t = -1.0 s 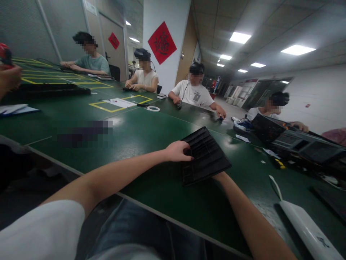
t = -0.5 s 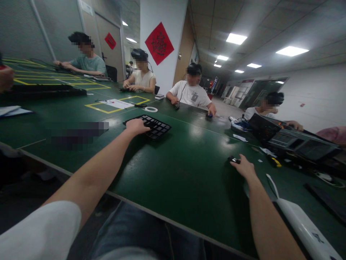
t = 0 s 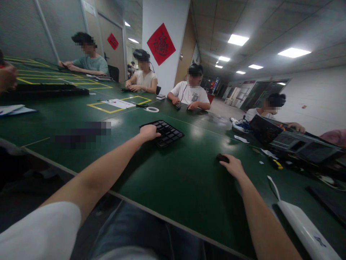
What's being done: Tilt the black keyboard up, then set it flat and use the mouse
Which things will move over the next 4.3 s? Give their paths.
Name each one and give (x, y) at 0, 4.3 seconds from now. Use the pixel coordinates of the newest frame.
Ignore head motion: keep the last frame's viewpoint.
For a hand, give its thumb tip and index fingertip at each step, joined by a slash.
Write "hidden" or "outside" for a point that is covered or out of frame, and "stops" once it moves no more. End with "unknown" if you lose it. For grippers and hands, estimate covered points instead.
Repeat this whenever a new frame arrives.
black keyboard: (163, 134) (205, 156)
left hand: (161, 136)/(155, 135) (185, 145)/(186, 147)
right hand: (221, 161)/(221, 156) (198, 158)/(193, 151)

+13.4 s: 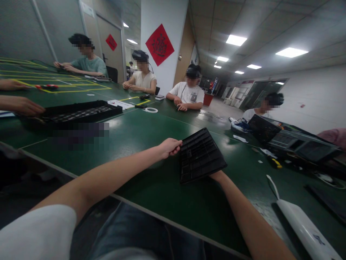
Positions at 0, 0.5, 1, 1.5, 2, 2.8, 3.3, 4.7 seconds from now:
left hand: (182, 141)/(181, 145) (189, 146)/(185, 151) (191, 150)/(188, 152) (190, 148)/(186, 153) (190, 152)/(187, 157) (190, 151)/(186, 154) (188, 154)/(189, 155) (194, 163)/(186, 156)

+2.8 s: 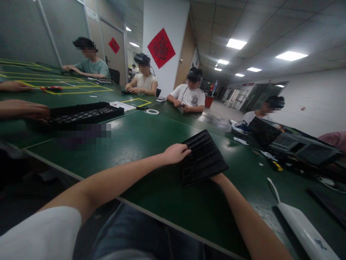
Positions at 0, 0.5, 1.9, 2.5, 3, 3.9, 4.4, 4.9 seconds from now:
black keyboard: (203, 157) (203, 158) (204, 158) (161, 136) (162, 137) (202, 148) (204, 157) (202, 156)
left hand: (190, 152)/(187, 156) (189, 155)/(190, 156) (195, 165)/(187, 158) (160, 138)/(151, 137) (154, 139)/(151, 138) (190, 155)/(190, 153) (188, 161)/(189, 156) (183, 146)/(182, 149)
right hand: (200, 161)/(196, 151) (200, 161)/(197, 150) (199, 162)/(195, 151) (229, 163)/(235, 157) (229, 163)/(232, 160) (197, 160)/(195, 156) unknown

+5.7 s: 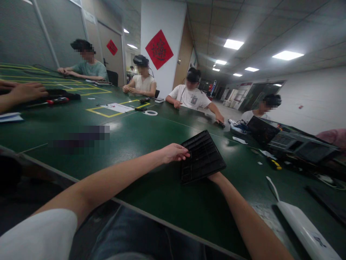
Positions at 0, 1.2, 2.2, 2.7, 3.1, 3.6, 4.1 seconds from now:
left hand: (191, 152)/(188, 153) (191, 154)/(186, 157) (187, 156)/(192, 158) (184, 148)/(185, 148) (190, 163)/(188, 156) (188, 164)/(187, 158) (190, 157)/(188, 154)
right hand: (197, 153)/(189, 152) (198, 161)/(194, 150) (198, 161)/(194, 151) (197, 158)/(191, 152) (198, 160)/(192, 153) (197, 160)/(192, 153) (201, 163)/(198, 155)

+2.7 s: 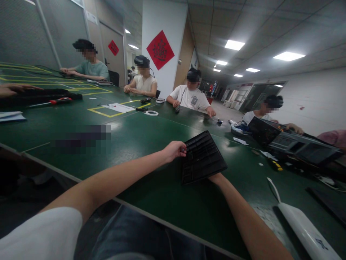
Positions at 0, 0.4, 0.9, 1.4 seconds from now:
left hand: (185, 148)/(186, 149) (191, 164)/(188, 156) (188, 164)/(187, 158) (191, 157)/(188, 155)
right hand: (198, 158)/(192, 152) (199, 161)/(193, 153) (198, 161)/(193, 153) (202, 163)/(198, 156)

